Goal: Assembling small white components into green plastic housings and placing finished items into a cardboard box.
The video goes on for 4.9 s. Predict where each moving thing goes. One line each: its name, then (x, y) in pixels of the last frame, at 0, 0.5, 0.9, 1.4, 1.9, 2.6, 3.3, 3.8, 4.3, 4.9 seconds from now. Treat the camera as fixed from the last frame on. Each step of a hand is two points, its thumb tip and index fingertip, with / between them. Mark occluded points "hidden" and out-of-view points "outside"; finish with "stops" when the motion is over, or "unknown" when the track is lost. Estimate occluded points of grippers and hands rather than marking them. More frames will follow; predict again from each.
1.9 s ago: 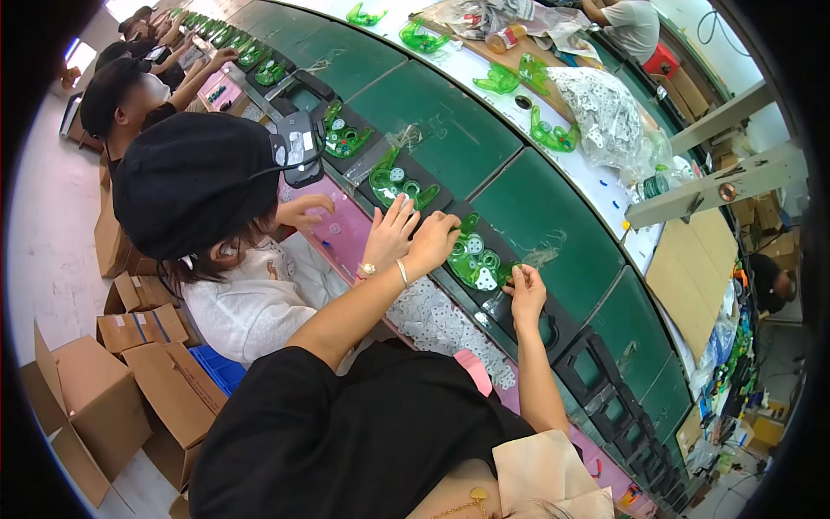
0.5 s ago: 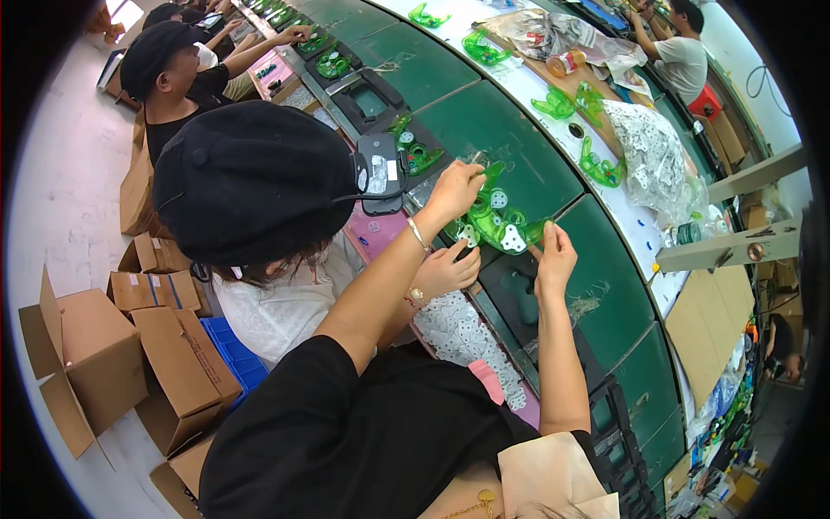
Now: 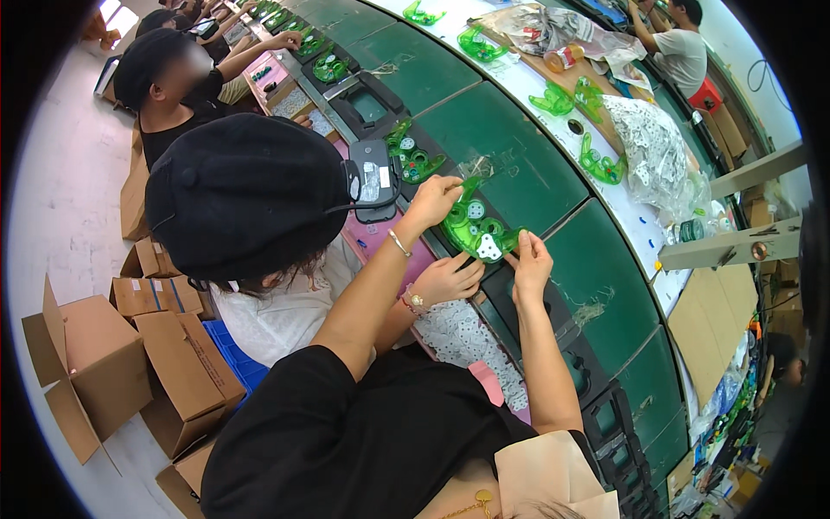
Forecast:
green plastic controller housing: (477, 231) (497, 228) (493, 238) (486, 252) (515, 248) (530, 256) (532, 268) (534, 274) (535, 282) (538, 286)
left hand: (461, 191)/(459, 183) (481, 185)/(479, 177) (478, 196)/(476, 189) (474, 216)/(473, 210) (499, 207)/(498, 197) (517, 213)/(515, 204) (523, 226)/(522, 215) (526, 233)/(523, 221) (527, 240)/(524, 230) (530, 245)/(527, 233)
right hand: (524, 234)/(519, 233) (545, 231)/(537, 231) (540, 242)/(533, 241) (532, 260)/(526, 259) (564, 254)/(557, 254) (579, 264)/(573, 263) (581, 276)/(573, 275) (583, 282)/(575, 281) (583, 290)/(576, 288) (585, 294)/(577, 291)

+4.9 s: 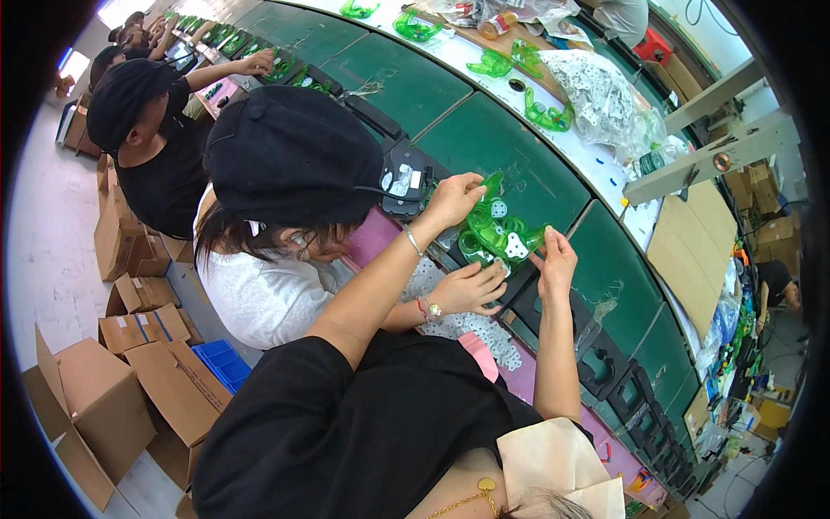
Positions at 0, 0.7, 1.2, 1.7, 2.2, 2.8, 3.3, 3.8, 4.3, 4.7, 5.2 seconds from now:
green plastic controller housing: (501, 231) (508, 243) (517, 254) (518, 281) (521, 280) (529, 274) (600, 390) (555, 501) (540, 484) (534, 474) (538, 474)
green plastic controller housing: (477, 247) (477, 247) (477, 247) (567, 333) (577, 311) (603, 304) (657, 477) outside (553, 495) (547, 484) (551, 484)
left hand: (482, 191)/(478, 182) (492, 204)/(488, 195) (502, 217)/(498, 207) (506, 251)/(502, 240) (501, 249)/(502, 238) (520, 241)/(521, 232) (617, 369)/(619, 361) (572, 492)/(574, 489) (552, 479)/(554, 476) (547, 473)/(548, 466) (546, 478)/(555, 469)
right hand: (550, 230)/(543, 230) (557, 244)/(550, 243) (565, 256)/(557, 256) (563, 285)/(555, 282) (565, 283)/(558, 276) (577, 287)/(572, 278) (619, 423)/(617, 409) (548, 516)/(549, 510) (537, 497)/(536, 492) (530, 485)/(529, 480) (534, 482)/(532, 477)

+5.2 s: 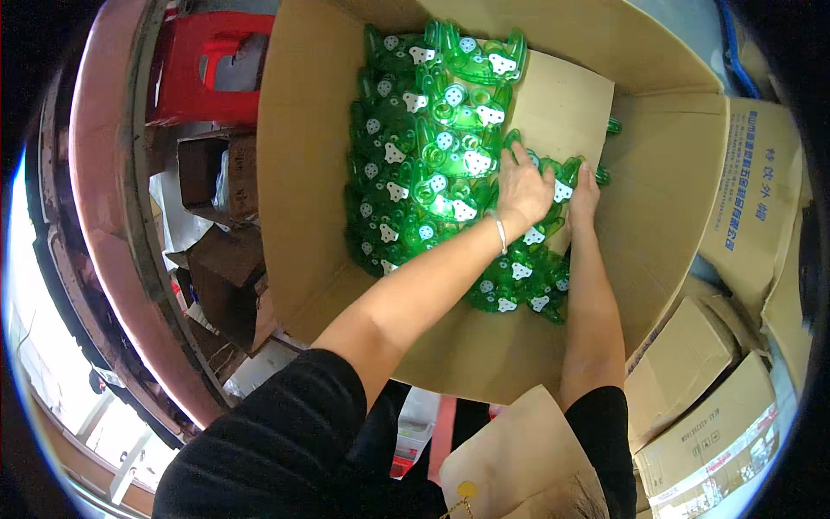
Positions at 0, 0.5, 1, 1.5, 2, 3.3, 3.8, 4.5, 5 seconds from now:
green plastic controller housing: (550, 179) (542, 197) hidden hidden hidden hidden hidden hidden hidden
left hand: (545, 171)/(510, 143) (476, 383)/(476, 355) outside outside outside outside outside outside outside
right hand: (586, 163)/(576, 159) (587, 247)/(588, 238) (433, 500)/(441, 482) (374, 500)/(380, 490) (284, 517)/(286, 509) (263, 510)/(250, 506) (268, 510)/(253, 506) (278, 502)/(271, 496) (292, 485)/(283, 478)

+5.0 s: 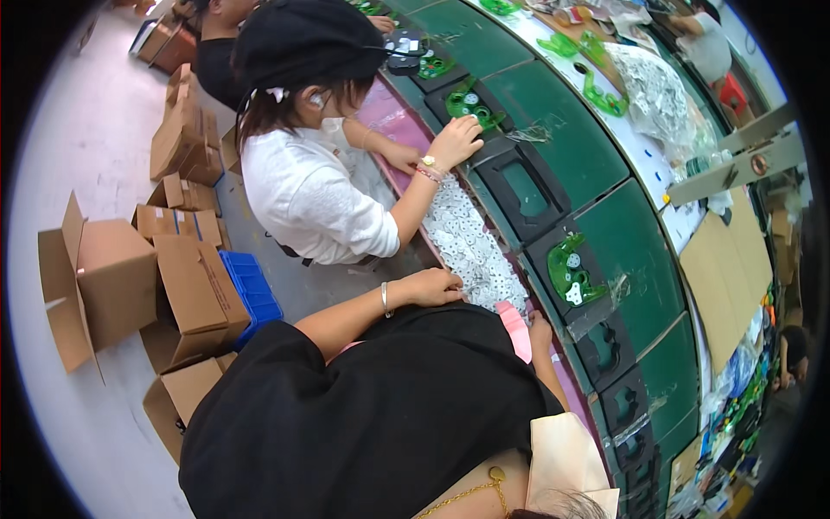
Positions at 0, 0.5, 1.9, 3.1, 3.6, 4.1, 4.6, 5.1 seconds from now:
green plastic controller housing: (572, 275) (572, 275) (581, 286) (581, 291) (509, 171) (487, 169) (472, 166) (469, 173)
left hand: (459, 296)/(459, 289) (454, 294)/(454, 287) (569, 270)/(571, 259) (572, 273)/(573, 263) (500, 164)/(499, 158) (477, 178)/(479, 174) (468, 187)/(471, 183) (464, 194)/(469, 189)
right hand: (520, 323)/(531, 317) (518, 319)/(531, 305) (609, 314)/(604, 317) (619, 314)/(611, 313) (563, 202)/(555, 203) (542, 206)/(535, 207) (519, 179)/(521, 168) (516, 184)/(517, 172)

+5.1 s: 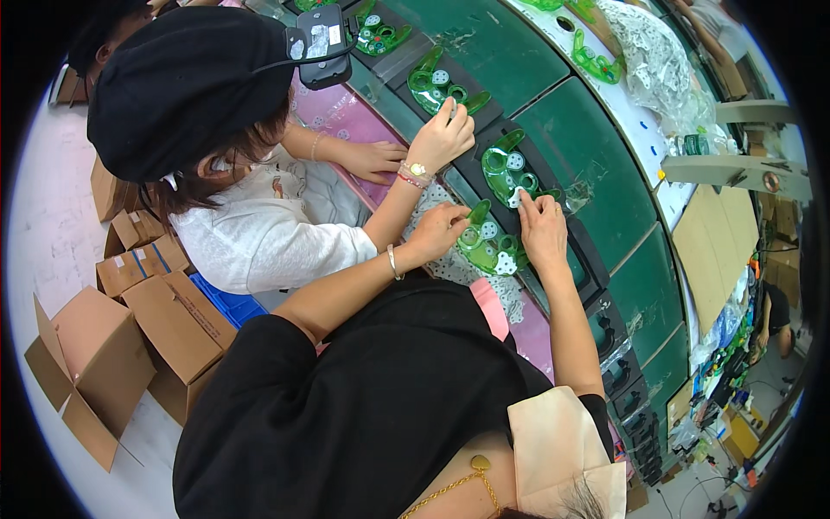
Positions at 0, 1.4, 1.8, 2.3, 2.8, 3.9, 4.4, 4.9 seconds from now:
green plastic controller housing: (490, 245) (538, 202) (545, 210) (553, 218) (497, 140) (520, 161) (582, 383) (548, 468)
green plastic controller housing: (511, 175) (511, 175) (565, 224) (570, 232) (504, 143) (543, 172) (595, 432) (556, 494)
green plastic controller housing: (442, 88) (442, 88) (442, 88) (442, 88) (442, 88) (541, 175) (594, 433) (555, 492)
left hand: (465, 224)/(469, 214) (522, 168)/(518, 159) (530, 176)/(528, 168) (545, 181)/(540, 174) (478, 101)/(475, 96) (496, 113)/(496, 111) (592, 343)/(590, 337) (568, 451)/(564, 447)
right hand: (526, 209)/(526, 194) (570, 223)/(566, 224) (576, 232)/(573, 232) (585, 238)/(584, 240) (540, 157)/(540, 155) (561, 180)/(562, 173) (590, 400)/(593, 390) (535, 474)/(537, 470)

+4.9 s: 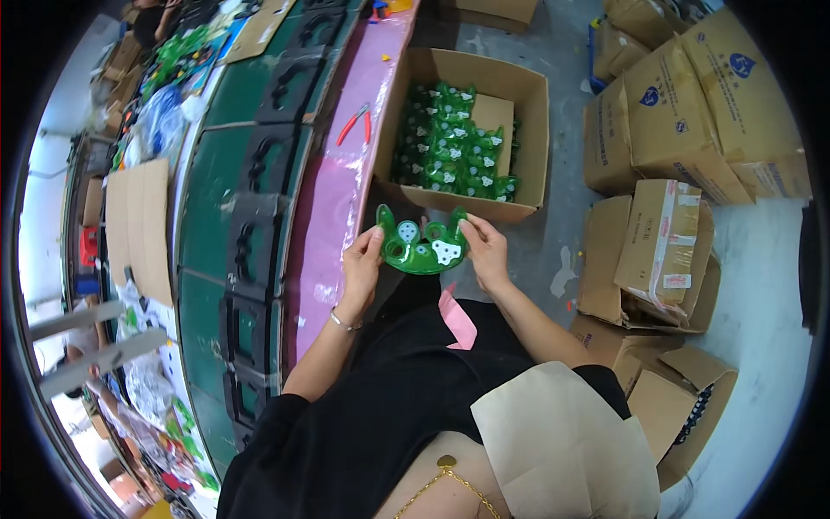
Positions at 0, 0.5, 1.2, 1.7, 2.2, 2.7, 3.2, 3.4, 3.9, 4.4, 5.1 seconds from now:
green plastic controller housing: (421, 247) (479, 119) (496, 108) (493, 118) (492, 117) (487, 107) hidden hidden hidden hidden hidden
green plastic controller housing: (421, 250) (482, 142) (497, 116) (493, 127) (492, 127) hidden hidden hidden hidden hidden hidden
green plastic controller housing: (421, 253) (477, 109) (496, 102) (494, 108) (492, 109) hidden hidden hidden hidden hidden hidden
left hand: (380, 232)/(388, 230) (457, 119)/(455, 123) (485, 100)/(478, 106) (483, 112)/(469, 115) (487, 116)/(470, 114) (487, 153)/(484, 158) (442, 257)/(440, 259) (432, 297)/(428, 294) (352, 400)/(350, 393) (316, 430)/(299, 428) (358, 442)/(350, 446)
right hand: (463, 225)/(460, 215) (513, 133)/(510, 133) (510, 106)/(508, 108) (504, 116)/(503, 119) (505, 119)/(503, 123) (517, 151)/(519, 153) (480, 233)/(471, 225) (488, 222)/(481, 217) (419, 279)/(420, 270) (396, 316)/(400, 309) (324, 358)/(320, 352)

